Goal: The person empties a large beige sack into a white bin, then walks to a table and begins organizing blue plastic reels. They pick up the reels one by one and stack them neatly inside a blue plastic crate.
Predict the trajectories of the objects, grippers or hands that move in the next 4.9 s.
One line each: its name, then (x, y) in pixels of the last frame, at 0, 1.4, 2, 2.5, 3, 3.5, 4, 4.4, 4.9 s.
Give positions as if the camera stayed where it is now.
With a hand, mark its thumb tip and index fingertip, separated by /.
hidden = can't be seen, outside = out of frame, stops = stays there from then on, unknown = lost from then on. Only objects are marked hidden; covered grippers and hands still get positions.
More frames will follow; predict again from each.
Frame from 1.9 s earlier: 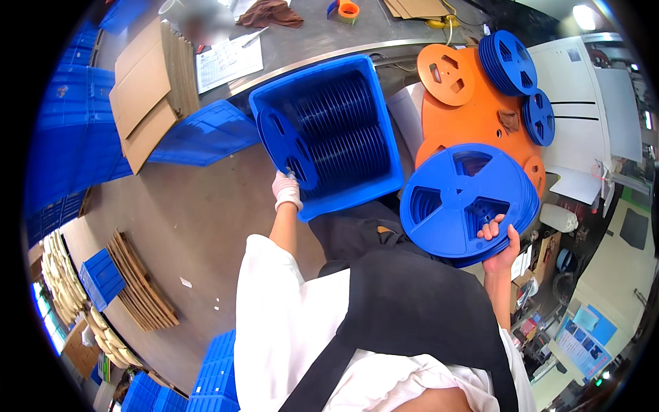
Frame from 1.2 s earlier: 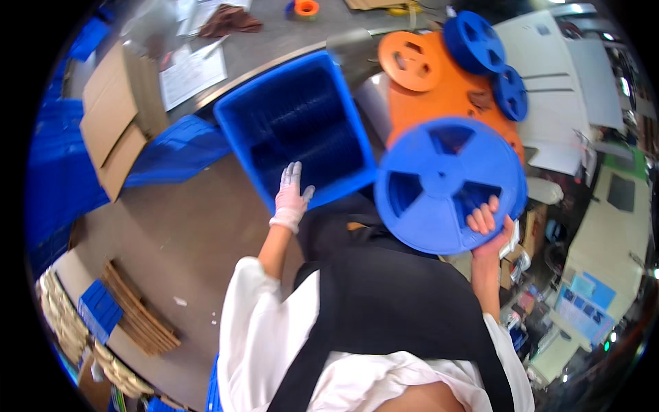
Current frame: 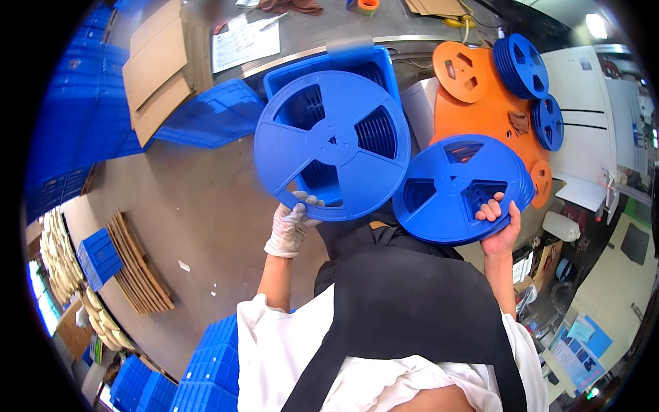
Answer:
stack of blue reels: (463, 190) (474, 161) (469, 179) (460, 175) (469, 181) (475, 152) (457, 169) (457, 169) (482, 174)
blue plastic reel: (457, 185) (472, 158) (356, 140) (291, 140) (294, 126) hidden hidden hidden hidden
blue plastic reel: hidden hidden (462, 174) (452, 170) (462, 174) (473, 148) (452, 167) (451, 163) (363, 135)
left hand: (302, 203)/(304, 193) (402, 200)/(418, 192) (313, 195)/(313, 186) (288, 175)/(285, 169) (297, 146)/(293, 142) (359, 162)/(355, 129) (435, 169)/(443, 136) (383, 217)/(400, 192) (330, 204)/(333, 194)
right hand: (513, 202)/(499, 196) (544, 214)/(529, 212) (506, 178)/(489, 170) (505, 185)/(492, 175) (509, 198)/(498, 188) (543, 206)/(530, 205) (535, 225)/(516, 230) (544, 203)/(525, 205) (510, 175)/(494, 166)

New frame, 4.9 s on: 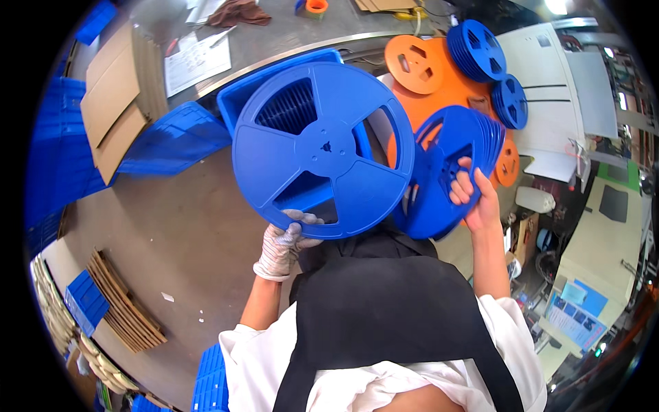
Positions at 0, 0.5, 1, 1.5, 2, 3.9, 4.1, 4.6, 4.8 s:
stack of blue reels: (451, 172) (435, 180) (447, 182) (454, 158) (427, 157) (440, 158) (417, 150) (434, 155) (460, 152)
blue plastic reel: (324, 149) (265, 156) (255, 145) hidden hidden hidden hidden hidden hidden
blue plastic reel: (443, 169) (425, 176) (439, 178) (451, 155) (421, 152) hidden hidden hidden hidden
blue plastic reel: hidden hidden hidden hidden hidden (439, 155) (415, 149) (408, 154) (346, 143)
left hand: (301, 225)/(303, 214) (269, 203)/(269, 199) (259, 168)/(256, 169) (313, 182)/(303, 155) (345, 210)/(359, 196) (320, 190)/(314, 158) (354, 204)/(370, 190) (336, 212)/(344, 197) (316, 217)/(319, 202)
right hand: (480, 169)/(462, 162) (471, 184)/(460, 178) (475, 200)/(466, 192) (524, 196)/(505, 190) (519, 182)/(491, 173) (522, 189)/(496, 180) (515, 175)/(492, 173) (515, 159)/(471, 143) (496, 152)/(463, 144)

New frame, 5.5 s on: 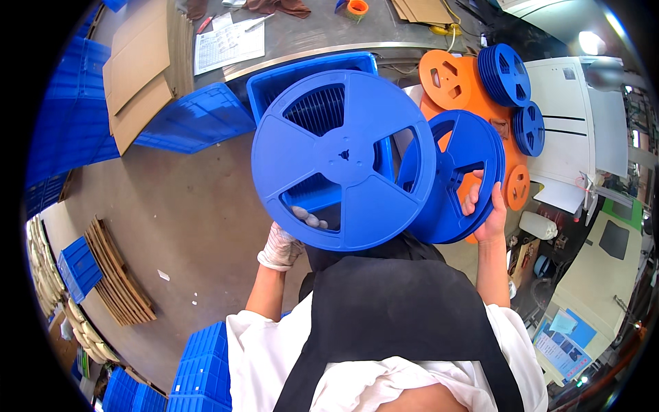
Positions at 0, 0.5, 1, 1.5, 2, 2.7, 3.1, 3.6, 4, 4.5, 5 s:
stack of blue reels: (455, 177) (448, 183) (457, 192) (459, 196) (458, 194) (433, 168) (462, 173) (470, 184) (453, 156) (432, 157) (406, 184)
blue plastic reel: (343, 159) (264, 170) (257, 150) (269, 145) (276, 138) hidden hidden hidden hidden hidden hidden
blue plastic reel: (447, 173) (441, 180) (451, 188) (454, 193) (454, 189) (428, 167) (380, 129) (356, 136) (268, 153) (281, 140) (379, 177)
left hand: (294, 233)/(305, 213) (272, 202)/(272, 194) (262, 190)/(254, 183) (267, 172)/(262, 167) (283, 172)/(264, 154) (365, 213)/(379, 205) (351, 205)/(353, 197) (319, 207)/(320, 197) (285, 186)/(287, 182) (314, 200)/(303, 182) (361, 226)/(363, 215)
right hand: (501, 182)/(477, 172) (494, 185)/(472, 177) (500, 197)/(481, 188) (502, 204)/(483, 194) (503, 202)/(482, 191) (530, 201)/(503, 178) (524, 170)/(491, 154) (523, 180)/(502, 176) (536, 200)/(521, 194) (520, 180)/(501, 171) (484, 163)/(454, 162)

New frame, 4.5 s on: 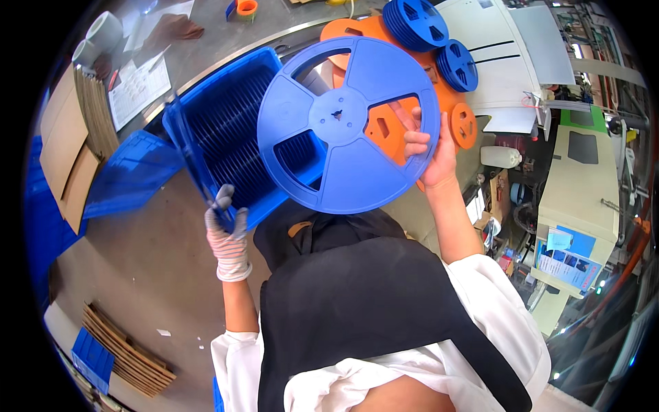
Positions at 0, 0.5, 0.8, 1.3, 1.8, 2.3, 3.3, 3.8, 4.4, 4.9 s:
stack of blue reels: (347, 124) (332, 160) (239, 196) (220, 213) (224, 227) (216, 216) (192, 170) (198, 155) hidden hidden
blue plastic reel: (201, 165) (302, 163) (236, 195) (217, 215) (222, 228) (208, 221) (185, 171) (193, 158) hidden hidden
left hand: (242, 211)/(222, 198) (293, 219)/(290, 208) (215, 228)/(223, 226) (193, 281)/(195, 273) (205, 278)/(210, 272) (222, 242)/(224, 240) (200, 173)/(201, 170) (195, 196)/(185, 193) (293, 189)/(286, 186) (311, 176)/(307, 175)
right hand: (444, 111)/(417, 109) (399, 109)/(365, 120) (396, 143)/(378, 147) (326, 148)/(315, 158) (280, 145)/(279, 151) (208, 152)/(193, 147) unknown

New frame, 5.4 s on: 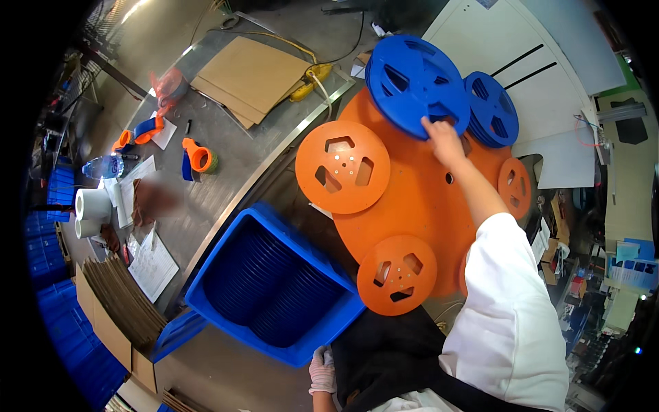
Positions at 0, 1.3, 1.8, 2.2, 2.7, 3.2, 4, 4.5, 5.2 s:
blue plastic reel: (418, 87) (284, 369) (305, 366) (293, 339) (229, 389) (240, 400) (224, 394) (224, 346) hidden
left hand: (328, 351)/(325, 347) (235, 411)/(214, 405) (299, 367)/(270, 354) (252, 369)/(232, 364) (246, 384)/(224, 373) (256, 386)/(239, 375) (249, 404)/(250, 388) (241, 348)/(238, 340) (240, 338)/(234, 335)
right hand: (433, 139)/(423, 118) (368, 343)/(358, 346) (370, 322)/(366, 332) (362, 302)/(361, 313) (263, 369)/(262, 374) (260, 372)/(261, 377) (238, 321)/(222, 313) (246, 314)/(234, 305) (303, 273)/(296, 257)

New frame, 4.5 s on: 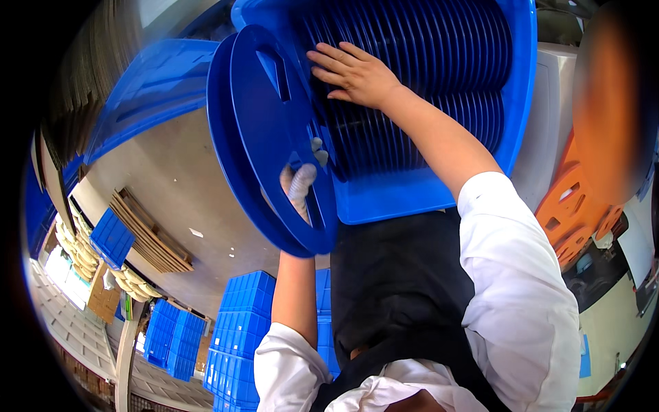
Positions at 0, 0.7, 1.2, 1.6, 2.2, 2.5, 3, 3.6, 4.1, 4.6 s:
blue plastic crate: (402, 98) (402, 98) (408, 115) (411, 128) (407, 128) (404, 127) stops
left hand: (309, 163)/(300, 139) (294, 135)/(275, 126) (317, 139)/(312, 136) (315, 146)/(295, 137) (316, 138)/(295, 129) (315, 139)/(296, 131) (314, 141)/(296, 136) stops
right hand: (328, 95)/(315, 70) (487, 104)/(511, 81) (503, 128)/(501, 124) (505, 137)/(515, 121) (493, 103)/(493, 100) (488, 104)/(487, 103) (476, 104)/(475, 102) (460, 103)/(463, 102) (451, 104)/(449, 104) (437, 106)/(437, 107)

